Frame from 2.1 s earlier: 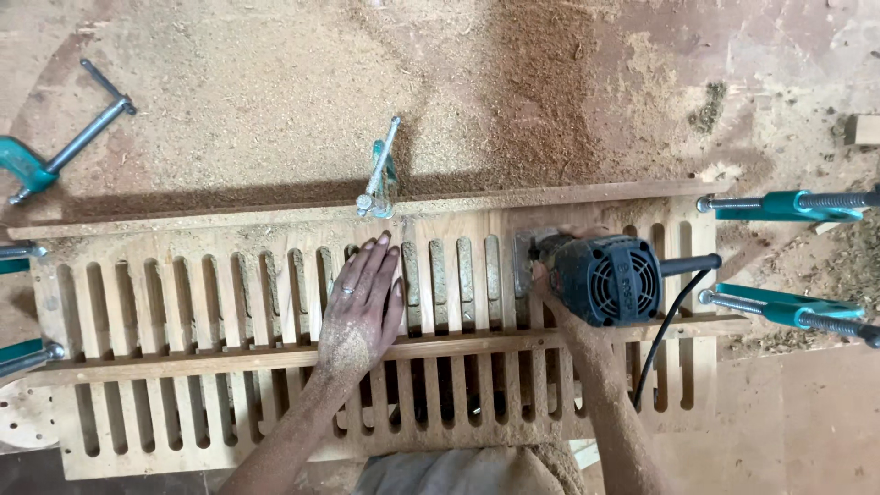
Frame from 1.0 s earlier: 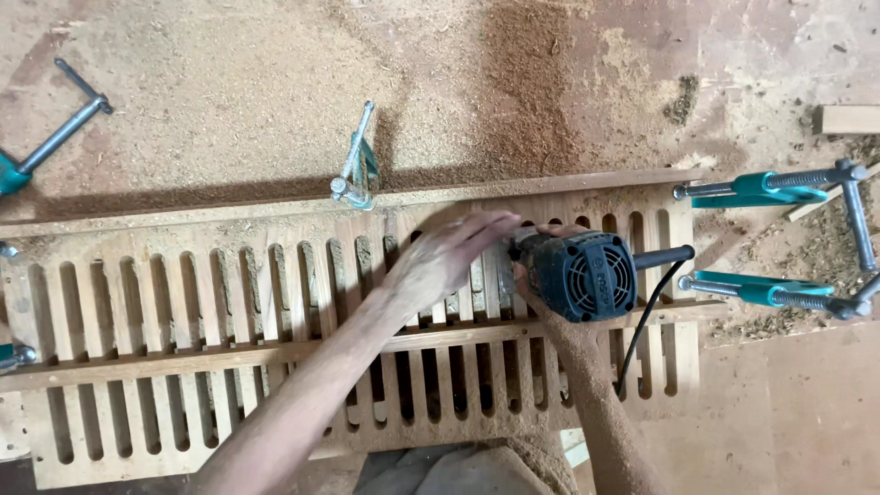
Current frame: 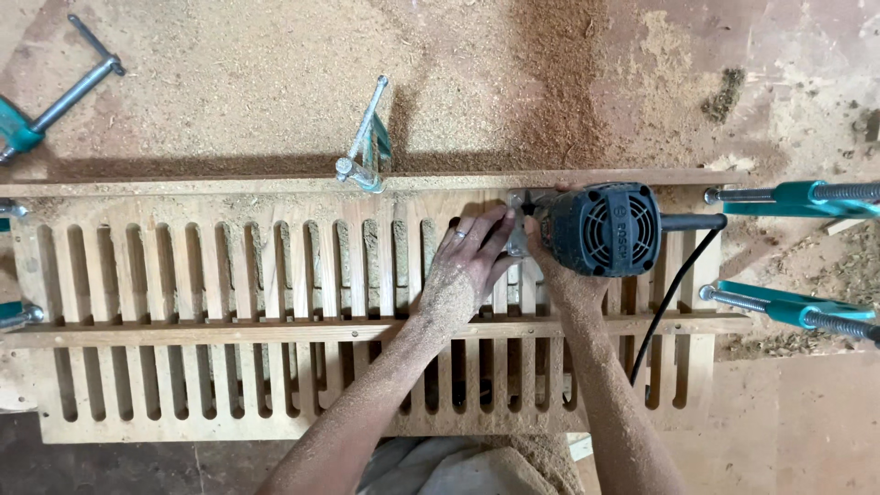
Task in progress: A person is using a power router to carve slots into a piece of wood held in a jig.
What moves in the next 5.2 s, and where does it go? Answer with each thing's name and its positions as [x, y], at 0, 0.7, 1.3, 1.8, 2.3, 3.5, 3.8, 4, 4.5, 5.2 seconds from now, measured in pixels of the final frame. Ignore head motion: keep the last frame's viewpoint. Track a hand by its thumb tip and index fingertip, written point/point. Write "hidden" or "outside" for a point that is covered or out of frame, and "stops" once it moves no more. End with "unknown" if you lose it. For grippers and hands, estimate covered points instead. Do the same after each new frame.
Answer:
blue Bosch trim router: [595, 228] [594, 222] [597, 269] [599, 287] [595, 309] [591, 209] [594, 275] [595, 276] [599, 215] [587, 185]
left hand: [523, 259]/[517, 216] [542, 270]/[527, 237] [533, 312]/[523, 258] [531, 350]/[523, 276] [534, 349]/[519, 286] [523, 268]/[518, 227] [533, 312]/[521, 269] [535, 318]/[522, 270] [535, 310]/[527, 267] [541, 299]/[529, 278]
right hand: [519, 228]/[562, 197] [605, 206]/[570, 191] [595, 247]/[580, 216] [538, 303]/[554, 261] [535, 311]/[555, 279] [587, 187]/[571, 190] [584, 235]/[562, 235] [579, 246]/[562, 238] [548, 246]/[575, 213] [551, 199]/[573, 198]

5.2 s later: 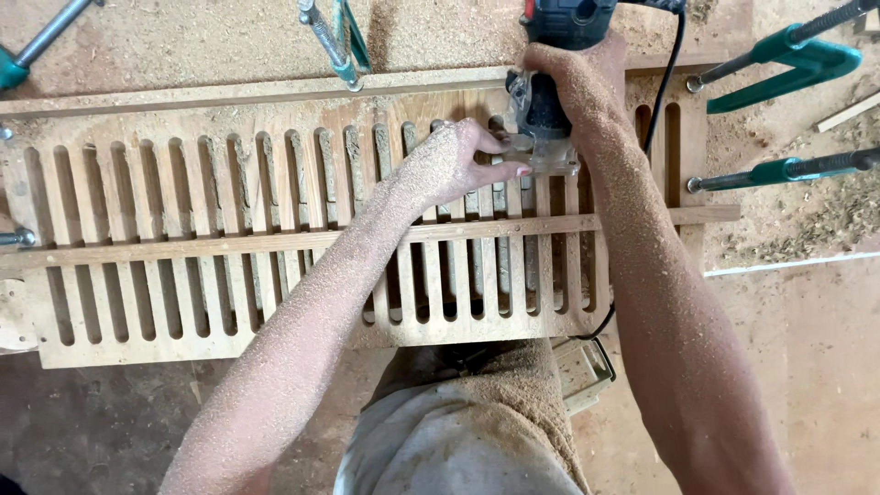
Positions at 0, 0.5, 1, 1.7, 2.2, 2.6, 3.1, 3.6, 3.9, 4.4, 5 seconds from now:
blue Bosch trim router: [561, 41] [593, 49] [616, 71] [625, 129] [625, 135] [627, 133] [622, 132] [621, 122] [624, 111] [624, 92] [626, 87]
left hand: [524, 175]/[513, 164] [546, 166]/[543, 160] [547, 197]/[542, 158] [547, 203]/[542, 157] [544, 199]/[539, 153] [544, 197]/[538, 148] [542, 191]/[534, 143] [540, 179]/[532, 130] [541, 171]/[530, 122] [541, 156]/[529, 108] [541, 152]/[530, 101]
right hand: [526, 60]/[548, 55] [555, 58]/[583, 46] [559, 94]/[587, 68] [547, 142]/[567, 111] [554, 144]/[565, 117] [557, 139]/[566, 107] [552, 137]/[561, 104] [545, 133]/[559, 97] [546, 124]/[563, 86] [546, 102]/[563, 65] [546, 89]/[562, 52]

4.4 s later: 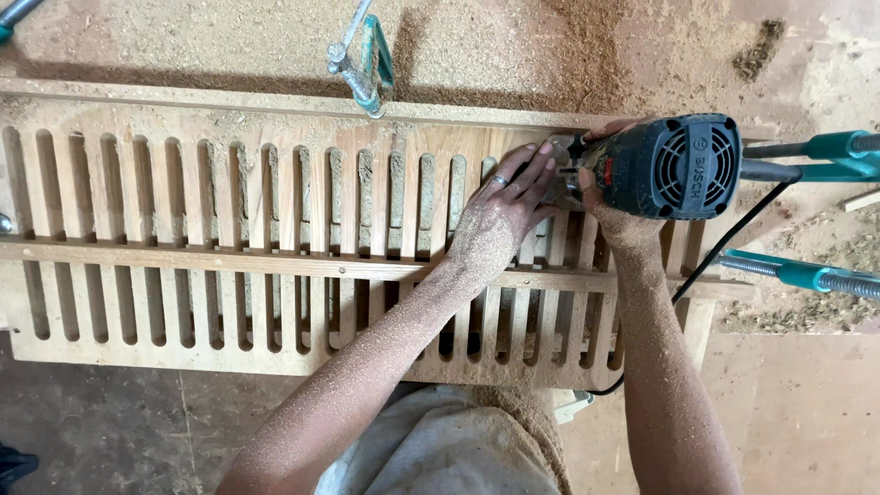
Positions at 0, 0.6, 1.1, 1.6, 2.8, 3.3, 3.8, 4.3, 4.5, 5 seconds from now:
blue Bosch trim router: [660, 169] [662, 165] [665, 159] [657, 173] [650, 220] [651, 230] [654, 209] [652, 227] [637, 206] [602, 221]
left hand: [559, 209]/[556, 161] [560, 205]/[557, 155] [571, 209]/[567, 160] [570, 287]/[563, 181] [548, 302]/[555, 218] [548, 294]/[554, 226] [583, 307]/[585, 291] [536, 308]/[535, 273] [543, 316]/[571, 282] [556, 315]/[557, 202]
right hand: [576, 167]/[601, 134] [578, 153]/[602, 119] [575, 169]/[626, 128] [570, 190]/[661, 153] [567, 217]/[623, 183] [577, 237]/[633, 200] [573, 213]/[621, 186] [585, 224]/[628, 204] [576, 207]/[613, 185] [559, 240]/[585, 207]

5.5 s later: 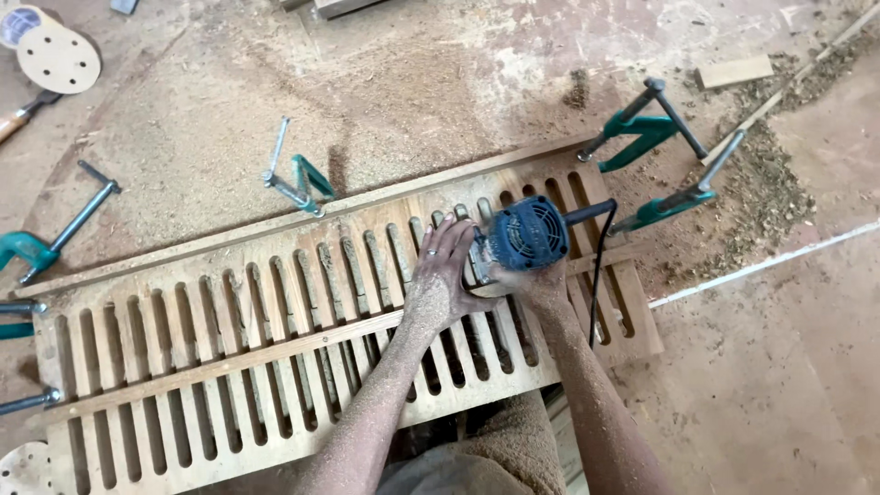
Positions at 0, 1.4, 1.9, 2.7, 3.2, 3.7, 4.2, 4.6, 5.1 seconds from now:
blue Bosch trim router: [523, 237] [527, 245] [531, 247] [520, 208] [526, 236] [523, 221] [520, 223] [508, 190] [502, 178]
left hand: [498, 306]/[475, 228] [445, 215]/[492, 193] [375, 276]/[405, 238] [373, 285]/[382, 248] [371, 285]/[381, 248] [396, 242]/[418, 214] [408, 244]/[426, 214] [460, 243]/[450, 211] [471, 229]/[457, 201]
right hand: [485, 276]/[496, 229] [470, 256]/[499, 229] [476, 251]/[500, 220] [465, 215]/[481, 191] [474, 246]/[495, 219] [465, 233]/[489, 204] [475, 230]/[497, 202] [485, 174]/[494, 157] [505, 152]/[483, 146]

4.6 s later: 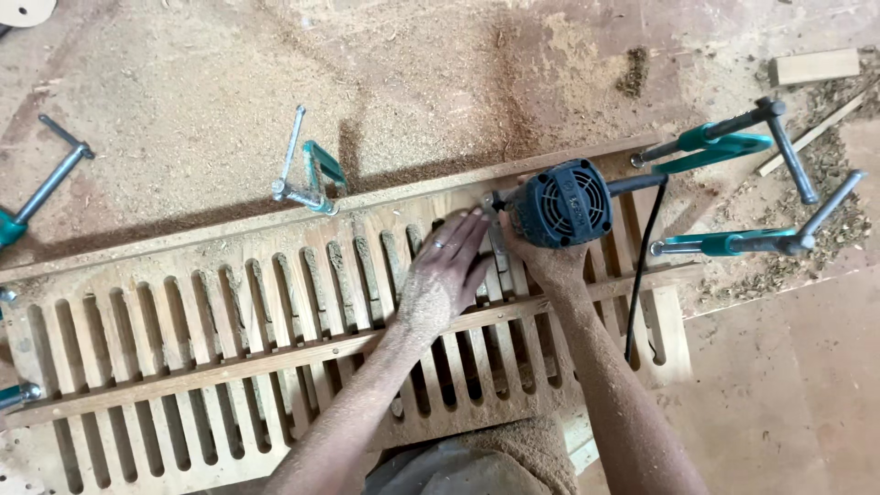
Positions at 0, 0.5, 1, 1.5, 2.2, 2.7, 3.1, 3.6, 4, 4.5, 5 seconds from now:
blue Bosch trim router: [558, 206] [549, 188] [553, 188] [570, 254] [551, 184] [538, 150] [557, 152] [573, 160] [584, 170] [596, 190] [607, 207]
left hand: [494, 258]/[485, 220] [505, 241]/[493, 207] [518, 247]/[502, 223] [511, 290]/[509, 268] [520, 282]/[511, 258] [517, 268]/[515, 262] [543, 265]/[535, 264] [554, 274]/[546, 252] [544, 274]/[540, 250] [546, 284]/[535, 252] [546, 286]/[538, 250]
right hand: [536, 188]/[545, 165] [559, 160]/[530, 146] [572, 178]/[546, 173] [557, 225]/[540, 221] [511, 215]/[538, 180] [508, 184]/[523, 158] [526, 169]/[538, 160] [541, 178]/[582, 150] [548, 188]/[598, 162] [551, 211]/[627, 170] [543, 224]/[597, 181]

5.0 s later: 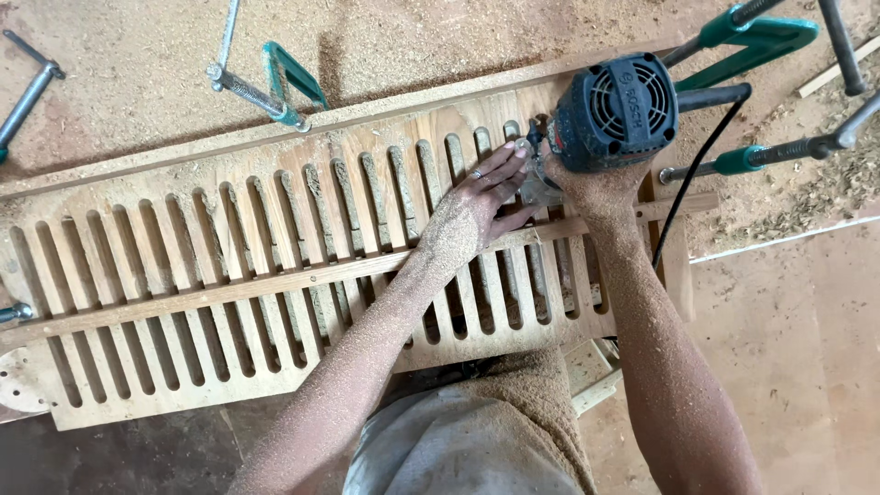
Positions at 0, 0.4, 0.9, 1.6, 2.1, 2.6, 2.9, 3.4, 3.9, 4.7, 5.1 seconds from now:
blue Bosch trim router: [609, 118] [610, 128] [614, 127] [612, 119] [605, 112] [603, 104] [603, 97] [602, 84] [601, 85] [607, 104] [615, 142]
left hand: [536, 211]/[529, 171] [535, 210]/[528, 172] [533, 203]/[527, 164] [531, 195]/[523, 158] [526, 185]/[517, 147] [524, 178]/[514, 138] [524, 170]/[511, 134] [523, 160]/[511, 126] [528, 161]/[514, 127] [551, 206]/[519, 146] [556, 256]/[522, 173]
right hand: [537, 143]/[599, 88] [536, 159]/[575, 106] [530, 145]/[557, 110] [541, 140]/[559, 98] [534, 125]/[553, 90] [531, 115]/[545, 87] [533, 108]/[547, 79] [530, 99]/[548, 63] [529, 98]/[548, 63] [531, 129]/[600, 78] [540, 154]/[638, 115]

